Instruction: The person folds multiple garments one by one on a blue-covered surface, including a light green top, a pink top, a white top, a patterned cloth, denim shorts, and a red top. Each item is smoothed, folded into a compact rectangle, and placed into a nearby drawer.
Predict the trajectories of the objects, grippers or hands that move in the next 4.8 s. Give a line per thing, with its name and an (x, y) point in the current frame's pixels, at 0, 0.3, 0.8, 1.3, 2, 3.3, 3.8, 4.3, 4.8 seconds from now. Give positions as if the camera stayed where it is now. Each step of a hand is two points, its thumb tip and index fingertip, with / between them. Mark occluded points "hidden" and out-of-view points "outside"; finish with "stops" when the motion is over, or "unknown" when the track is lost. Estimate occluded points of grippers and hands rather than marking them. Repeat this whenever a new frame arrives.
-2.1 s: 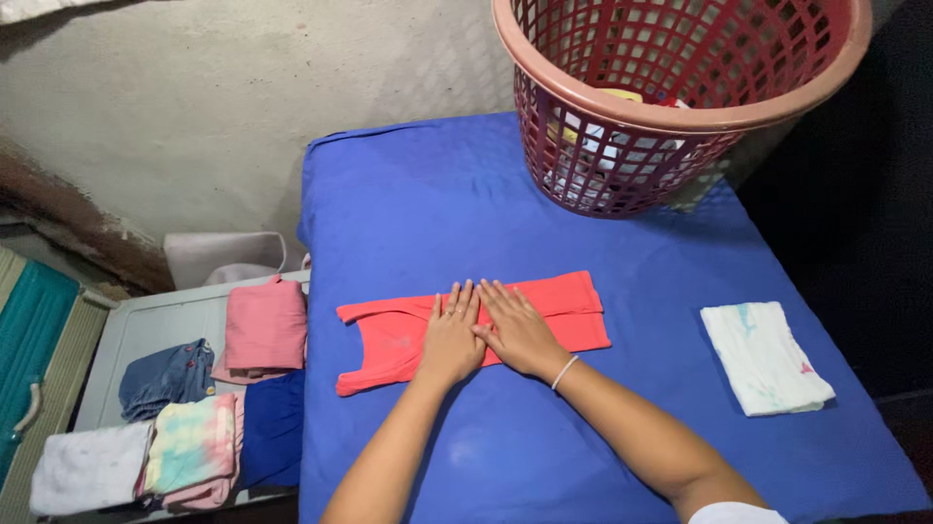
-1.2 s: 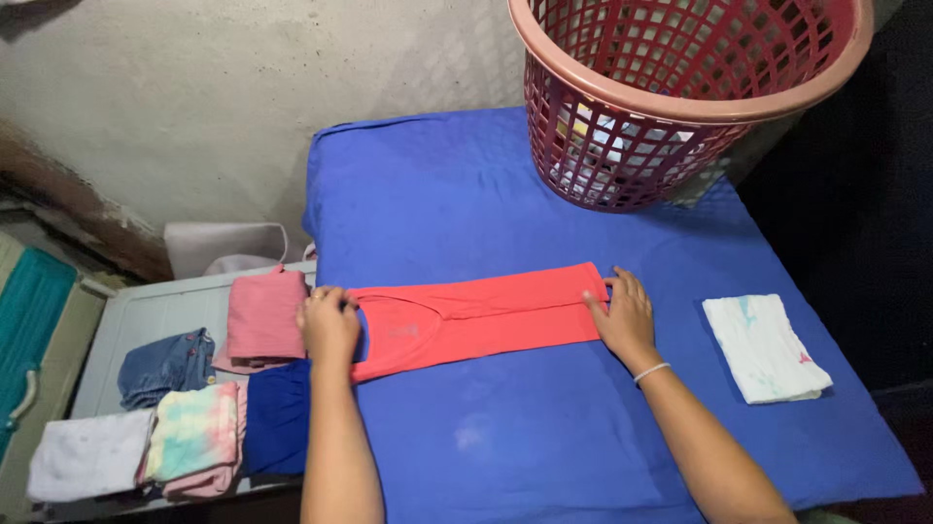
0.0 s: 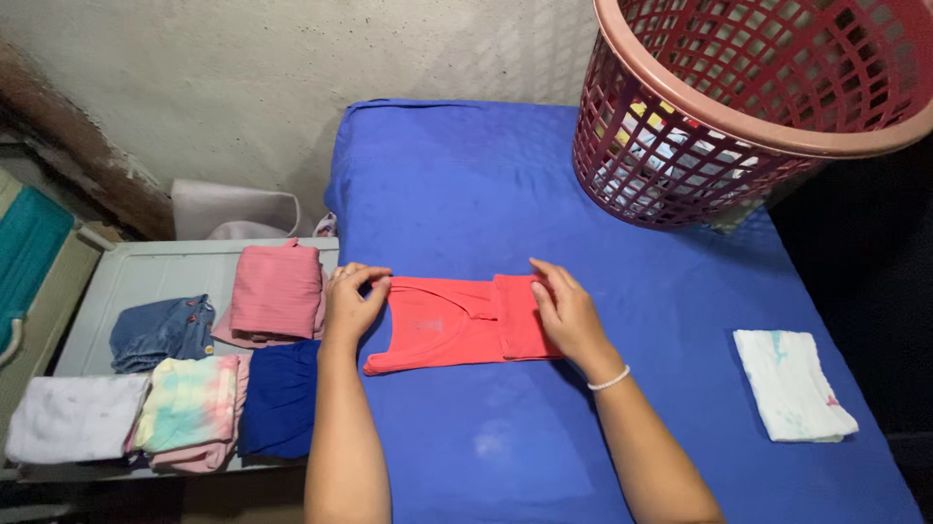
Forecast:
red sleeveless top: (464, 322) (465, 319) (467, 321) (466, 321) (502, 322) (557, 309) (560, 317) stops
left hand: (386, 284)/(387, 277) (389, 284)/(384, 275) (388, 284)/(383, 275) (381, 281)/(368, 265) (391, 372)/(363, 361) (531, 334)/(548, 320) (491, 327)/(488, 288) (480, 314)/(458, 322) (529, 302)/(507, 285)
right hand: (527, 292)/(528, 265) (493, 321)/(505, 272) (505, 320)/(500, 280) (490, 322)/(502, 278) (648, 260)/(646, 250) (542, 281)/(536, 273) (492, 329)/(504, 280) (487, 326)/(509, 277) (579, 275)/(558, 266)

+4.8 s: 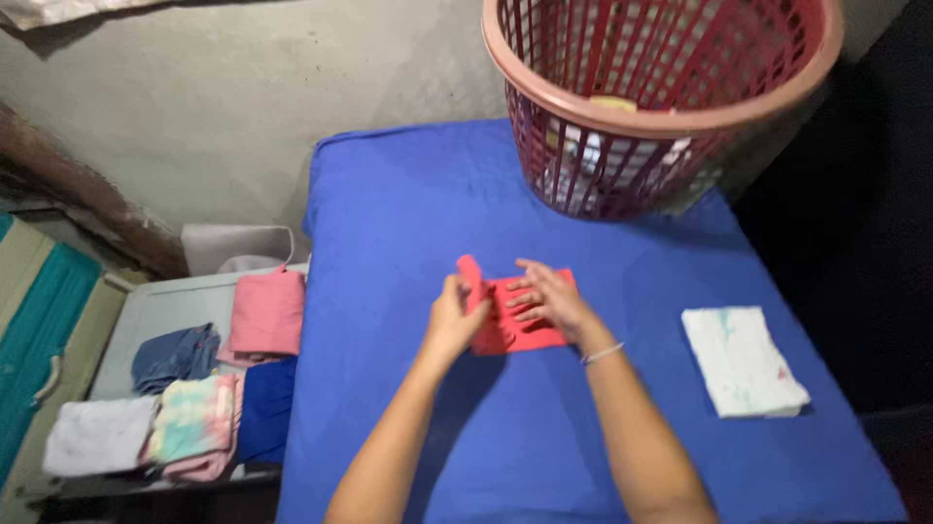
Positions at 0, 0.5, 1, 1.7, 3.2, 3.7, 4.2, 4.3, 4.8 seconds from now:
red sleeveless top: (513, 311) (541, 300) (553, 302) (557, 310) (184, 403) (210, 410) (213, 412) (213, 410) (221, 413)
left hand: (487, 300)/(466, 286) (513, 287)/(513, 269) (564, 336)/(556, 290) (548, 344)/(508, 285) (181, 414)/(138, 398) (228, 429)/(191, 427) (214, 438)/(167, 442) (183, 439)/(150, 438) (188, 421)/(178, 425)
right hand: (533, 270)/(517, 263) (549, 282)/(542, 270) (581, 285)/(591, 260) (576, 269)/(593, 259) (506, 306)/(509, 303) (511, 300)/(512, 300) stops

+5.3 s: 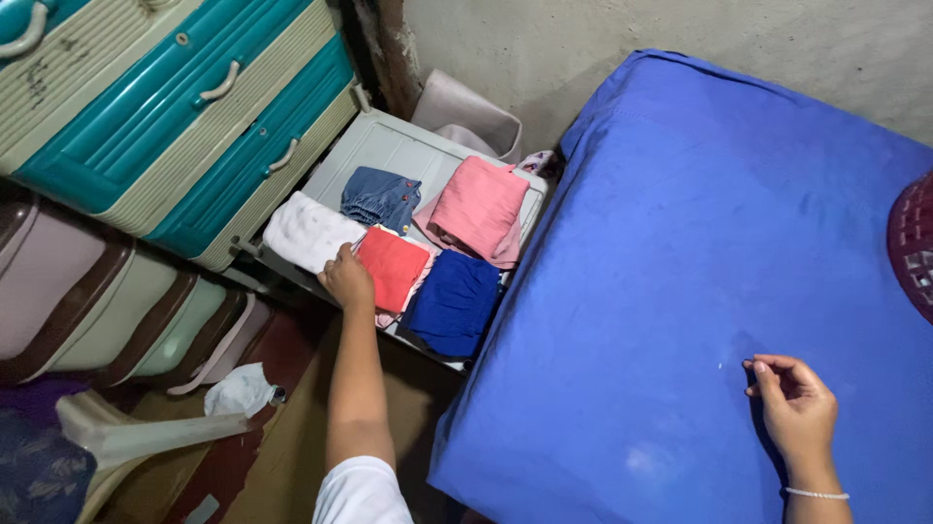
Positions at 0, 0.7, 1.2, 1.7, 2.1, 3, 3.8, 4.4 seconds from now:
left hand: (357, 259)/(351, 249) (419, 258)/(411, 231) (422, 270)/(413, 243) (445, 252)/(431, 226) (631, 276)/(633, 248) (780, 407)/(783, 364) (770, 421)/(785, 395) (782, 422)/(796, 397)
right hand: (760, 364)/(756, 363) (772, 366)/(768, 364) (769, 371)/(765, 365) (729, 370)/(731, 367) (729, 377)/(730, 372) (754, 391)/(750, 378) outside outside

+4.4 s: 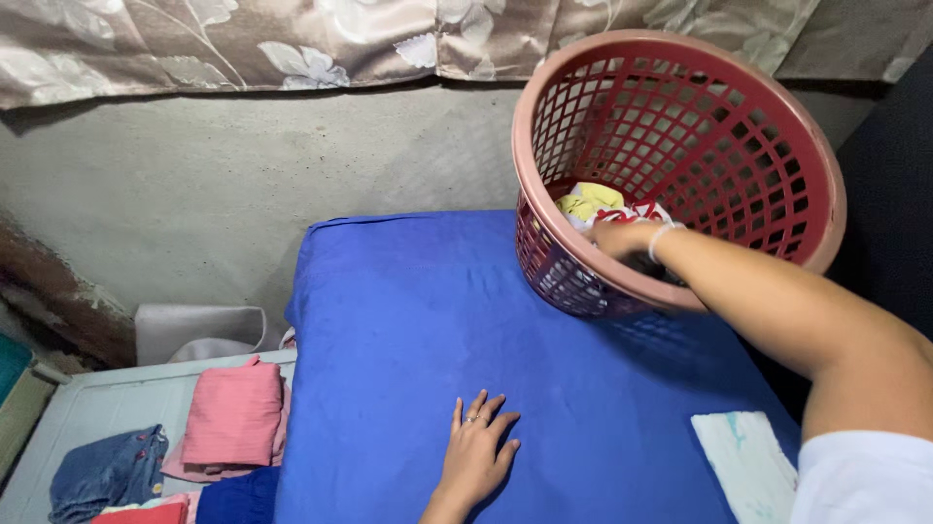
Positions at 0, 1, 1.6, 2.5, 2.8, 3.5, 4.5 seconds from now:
light blue pants with cartoon print: hidden (580, 238) (595, 204) (600, 389) (506, 421) (491, 473) outside
left hand: (516, 442)/(516, 416) (518, 437)/(518, 411) (520, 437)/(520, 414) (516, 421)/(525, 395) (454, 394)/(473, 375) outside/(311, 518) outside/(412, 515)
right hand: (589, 269)/(571, 244) (594, 287)/(583, 273) (608, 211)/(606, 179) (665, 322)/(675, 217) (558, 427)/(547, 327) (675, 423)/(691, 387) (517, 513)/(503, 488)

